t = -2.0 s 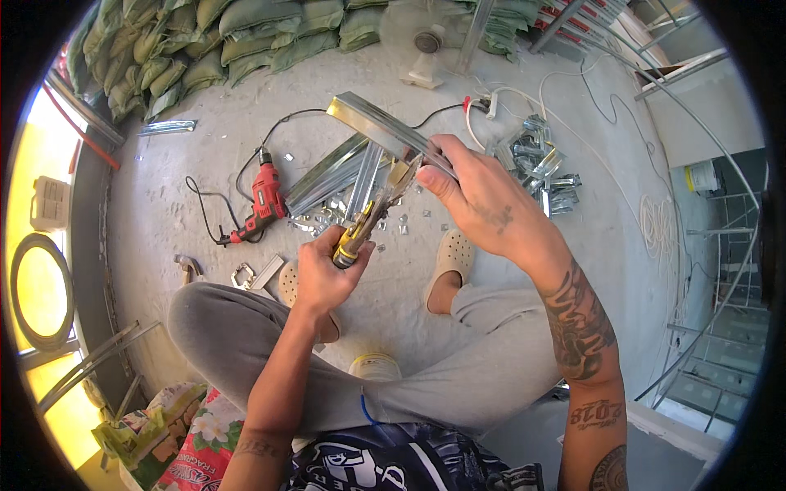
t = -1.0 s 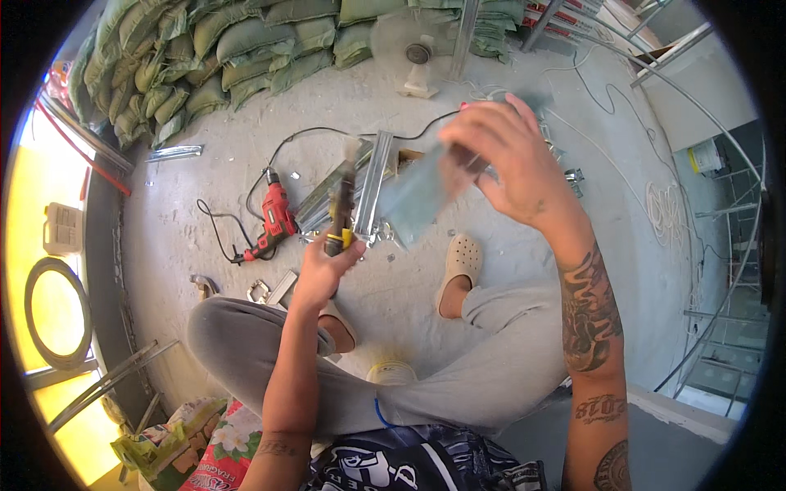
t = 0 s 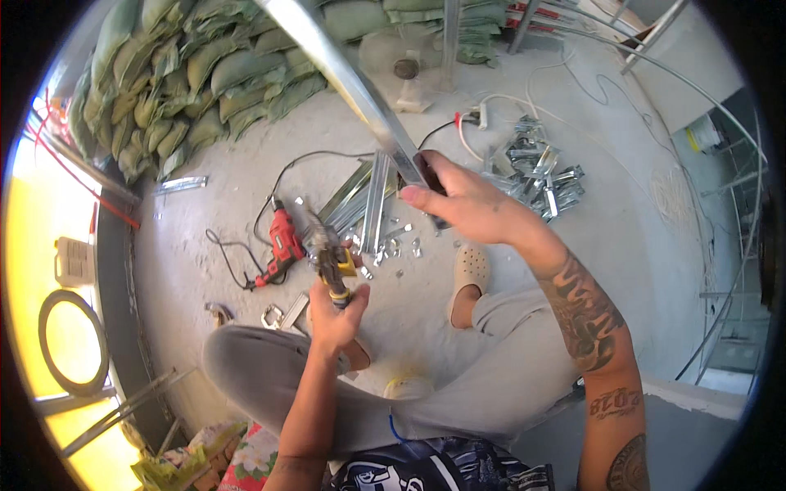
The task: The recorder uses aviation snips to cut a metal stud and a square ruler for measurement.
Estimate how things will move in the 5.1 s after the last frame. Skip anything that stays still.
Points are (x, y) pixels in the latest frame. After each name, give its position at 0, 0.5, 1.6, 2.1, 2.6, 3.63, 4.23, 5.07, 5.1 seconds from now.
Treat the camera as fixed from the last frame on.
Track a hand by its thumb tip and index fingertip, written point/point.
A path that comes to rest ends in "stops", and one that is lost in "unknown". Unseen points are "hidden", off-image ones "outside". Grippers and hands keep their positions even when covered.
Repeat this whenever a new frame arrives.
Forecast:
yellow-handled aviation snips: (328, 255) (404, 246) (401, 256) (395, 245) (394, 245) (385, 237) (347, 247) (340, 217) (353, 215)
short galvanized metal stud: (362, 98) (353, 158) (337, 166) (338, 157) (334, 155) (334, 124) (510, 256) (512, 256) (524, 253)
short galvanized metal stud: (376, 203) (376, 203) (376, 203) (376, 203) (376, 203) (376, 203) (376, 203) (358, 187) (377, 191)
left hand: (365, 289)/(352, 252) (407, 301)/(398, 256) (403, 312)/(394, 255) (393, 292)/(384, 274) (389, 289)/(379, 281) (392, 268)/(367, 252) (358, 279)/(347, 282) (371, 243)/(356, 236) (373, 243)/(360, 237)
right hand: (401, 196)/(412, 180) (443, 199)/(458, 173) (430, 208)/(440, 172) (417, 203)/(439, 181) (416, 202)/(438, 178) (428, 184)/(449, 161) (522, 303)/(534, 294) (531, 279)/(543, 262) (537, 266)/(547, 248)

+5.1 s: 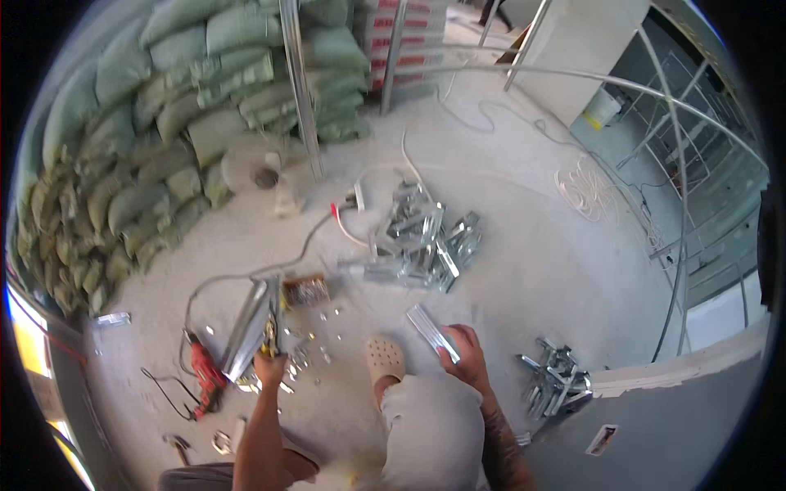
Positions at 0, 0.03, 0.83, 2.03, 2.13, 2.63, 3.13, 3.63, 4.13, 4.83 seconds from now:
yellow-handled aviation snips: (270, 331) (281, 329) (213, 361) (195, 373) (200, 371) (200, 380) (250, 360) (295, 363) (295, 370) (299, 367)
short galvanized metal stud: (273, 307) (288, 309) (259, 308) (190, 377) (143, 443) (164, 433) (248, 298) (263, 318) (257, 326) (259, 325)
left hand: (305, 351)/(291, 346) (306, 351)/(293, 347) (233, 381)/(241, 371) (213, 402)/(230, 370) (213, 410)/(238, 372) (249, 396)/(250, 376) (278, 393)/(267, 378) (315, 405)/(285, 363) (318, 416)/(285, 364) (312, 415)/(283, 363)
right hand: (459, 356)/(466, 335) (457, 345)/(462, 325) (292, 317)/(282, 261) (290, 374)/(262, 381) (281, 424)/(265, 434) (245, 415)/(245, 364) (263, 315)/(267, 269) (285, 330)/(300, 291) (286, 338)/(302, 301) (286, 339)/(301, 305)

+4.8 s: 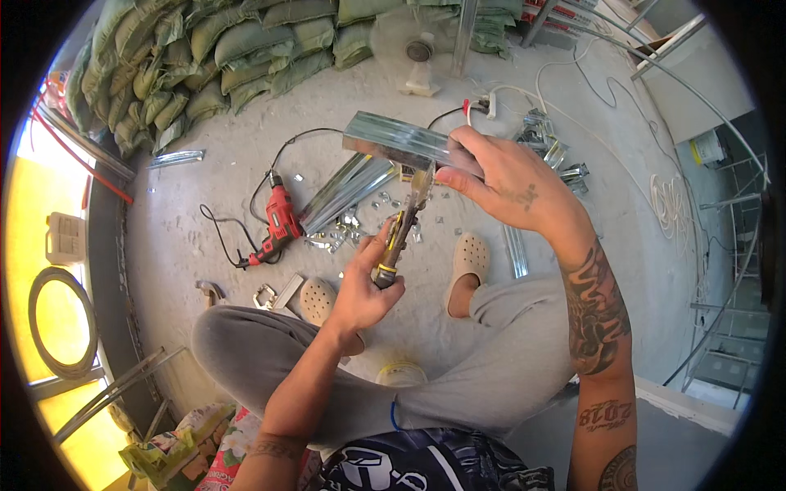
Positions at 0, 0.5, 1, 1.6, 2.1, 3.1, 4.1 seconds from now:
yellow-handled aviation snips: (404, 226) (395, 223) (392, 216) (389, 216) (388, 212) (328, 211) (402, 236)
short galvanized metal stud: (432, 149) (426, 147) (427, 146) (426, 146) (427, 147) (386, 101) (353, 131)
left hand: (397, 284)/(386, 218) (388, 269)/(378, 240) (386, 254)/(374, 235) (384, 249)/(367, 242) (383, 247)/(361, 244) (375, 255)/(354, 223) (407, 288)/(396, 228)
right hand: (443, 177)/(461, 151) (431, 178)/(453, 150) (428, 174)/(455, 160) (428, 169)/(452, 155) (430, 165)/(454, 164) (373, 205)/(385, 183) (446, 191)/(460, 149)

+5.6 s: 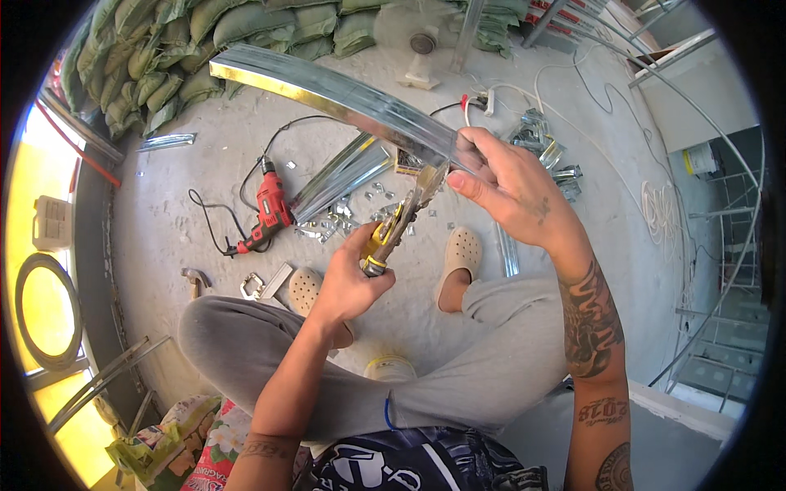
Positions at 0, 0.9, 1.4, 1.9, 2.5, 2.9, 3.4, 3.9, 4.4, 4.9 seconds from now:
yellow-handled aviation snips: (398, 223) (392, 217) (395, 215) (368, 217) (331, 192) (319, 171) (326, 156) (399, 70) (329, 198) (373, 204)
short galvanized metal stud: (356, 106) (358, 103) (372, 107) (510, 78) (525, 261) (512, 251) stops
short galvanized metal stud: (330, 171) (330, 171) (330, 171) (330, 171) (330, 171) (330, 171) (436, 114) (563, 77) (520, 117) (483, 131)
left hand: (389, 273)/(381, 229) (386, 250)/(369, 239) (388, 248)/(367, 248) (357, 249)/(341, 220) (337, 228)/(321, 225) (315, 193)/(294, 184) (322, 180)/(304, 167) (426, 146)/(396, 123) (347, 247)/(350, 223) (369, 265)/(363, 228)
right hand: (449, 183)/(468, 154) (442, 185)/(463, 153) (446, 177)/(461, 154) (540, 162)/(554, 157) (512, 308)/(534, 297) (492, 345)/(513, 333) (526, 305)/(538, 292) (444, 76)/(432, 64) (478, 144)/(489, 79) (481, 162)/(465, 136)

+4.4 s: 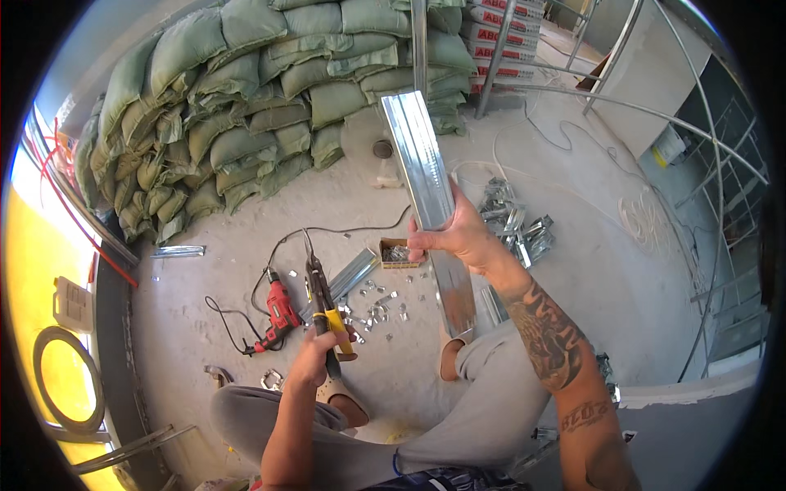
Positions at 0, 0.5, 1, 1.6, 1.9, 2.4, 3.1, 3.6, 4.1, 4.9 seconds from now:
yellow-handled aviation snips: (322, 298) (355, 298) (375, 313) (377, 313) (383, 319) (389, 321) (392, 322) (382, 312) stops
short galvanized metal stud: (434, 211) (412, 228) (395, 228) (399, 247) (400, 252) (401, 252) (403, 252) (401, 242) (402, 244) (405, 252)
left hand: (340, 334)/(343, 316) (360, 346)/(351, 318) (378, 354)/(360, 322) (385, 357)/(367, 323) (392, 367)/(374, 323) (397, 374)/(382, 323) (392, 371)/(388, 337) (380, 357)/(373, 337) (379, 353)/(373, 339) (381, 346)/(368, 343)
right hand: (409, 240)/(415, 183) (417, 252)/(407, 234) (397, 254)/(398, 235) (401, 271)/(428, 255) (402, 275)/(431, 263) (406, 276)/(421, 258) (399, 277)/(425, 265) (391, 271)/(417, 264) (392, 268)/(420, 265) (392, 274)/(412, 263)

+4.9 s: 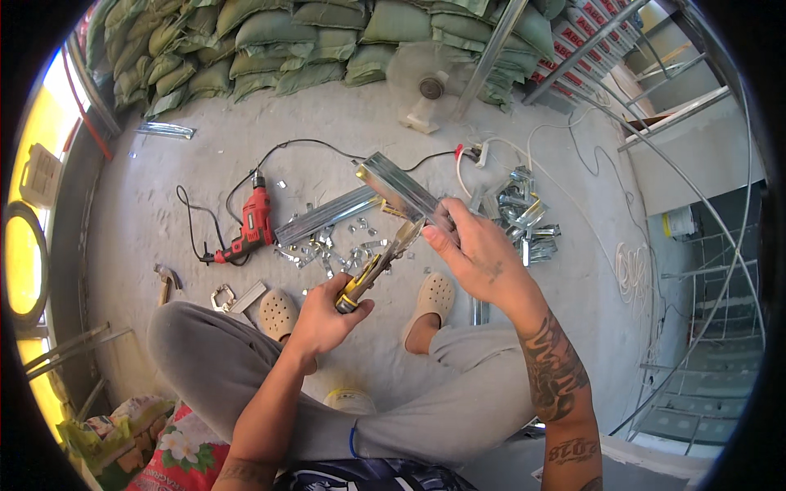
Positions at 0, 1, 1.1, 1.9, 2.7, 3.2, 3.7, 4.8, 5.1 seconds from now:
yellow-handled aviation snips: (378, 266) (382, 268) (383, 268) (369, 257) (303, 243) (380, 264) (386, 273) (388, 276) (381, 268)
short galvanized metal stud: (427, 206) (431, 208) (432, 209) (445, 196) (395, 159) (367, 169) (363, 175) (354, 178) (350, 165)
left hand: (370, 305)/(354, 295) (374, 301)/(357, 294) (374, 300)/(357, 293) (362, 288)/(349, 276) (359, 300)/(346, 277) (373, 311)/(370, 265) (382, 326)/(378, 266) (377, 329)/(381, 282) (369, 315)/(371, 276)
right hand: (428, 231)/(448, 226) (432, 227)/(450, 225) (432, 226)/(450, 224) (444, 232)/(454, 198) (351, 270)/(356, 252) (446, 235)/(462, 201) (440, 240)/(459, 215) (436, 246)/(455, 212) (431, 243)/(449, 207)

